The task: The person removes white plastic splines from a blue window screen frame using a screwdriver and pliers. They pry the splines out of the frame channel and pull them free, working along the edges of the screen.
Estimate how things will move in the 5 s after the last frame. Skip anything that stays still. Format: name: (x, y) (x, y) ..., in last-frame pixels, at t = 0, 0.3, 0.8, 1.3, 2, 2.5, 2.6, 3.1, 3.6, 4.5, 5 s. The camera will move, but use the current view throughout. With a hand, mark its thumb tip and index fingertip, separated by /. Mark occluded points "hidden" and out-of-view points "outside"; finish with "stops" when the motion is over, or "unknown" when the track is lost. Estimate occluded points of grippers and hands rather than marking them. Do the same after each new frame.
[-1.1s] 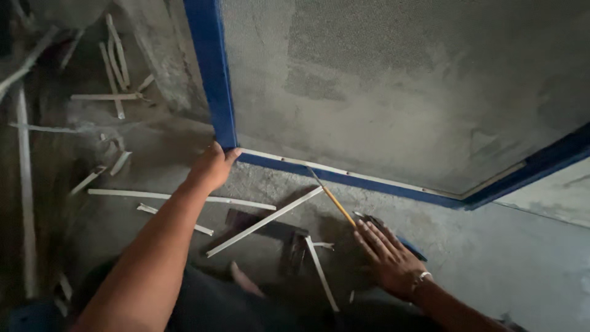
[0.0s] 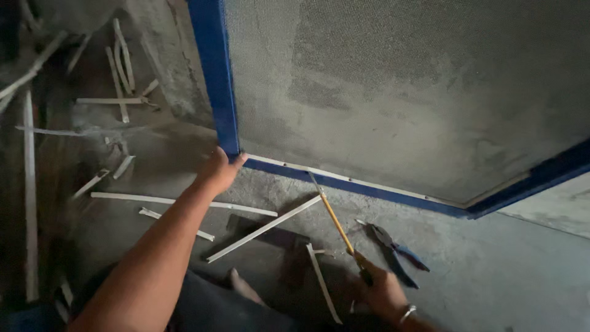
yellow-shafted screwdriver with green handle: (342, 232) (375, 207) (356, 219) (364, 210) (373, 200) (375, 199) (370, 200) (357, 173) (352, 199) (343, 189) (312, 157)
left hand: (247, 155)/(222, 149) (247, 154)/(225, 153) (247, 155)/(220, 150) (247, 154)/(222, 150) (248, 154)/(222, 147) (251, 157)/(228, 152) (253, 158)/(226, 153) (254, 157)/(227, 152) (263, 165)/(230, 145) (257, 172)/(226, 141) (255, 172)/(232, 148)
right hand: (365, 275)/(362, 245) (401, 242)/(386, 213) (382, 256)/(372, 237) (393, 237)/(380, 212) (397, 222)/(383, 203) (404, 227)/(395, 212) (401, 226)/(392, 210) (386, 193)/(367, 178) (381, 225)/(370, 201) (371, 213)/(359, 193) (341, 169)/(325, 157)

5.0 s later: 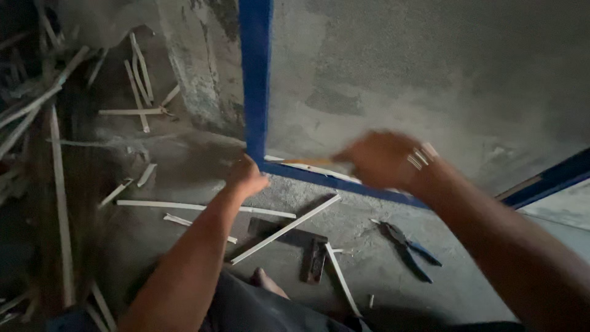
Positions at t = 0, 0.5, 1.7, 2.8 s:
yellow-shafted screwdriver with green handle: (327, 161) (392, 192) (254, 182) (277, 159)
white plastic spline: (355, 180) (371, 186) (371, 186) (366, 185)
left hand: (266, 177)/(243, 155) (291, 187)/(266, 167) (221, 189)/(209, 176) (246, 160)/(234, 148)
right hand: (357, 172)/(340, 161) (407, 230)/(402, 218) (487, 205)/(505, 206) (486, 205)/(507, 209)

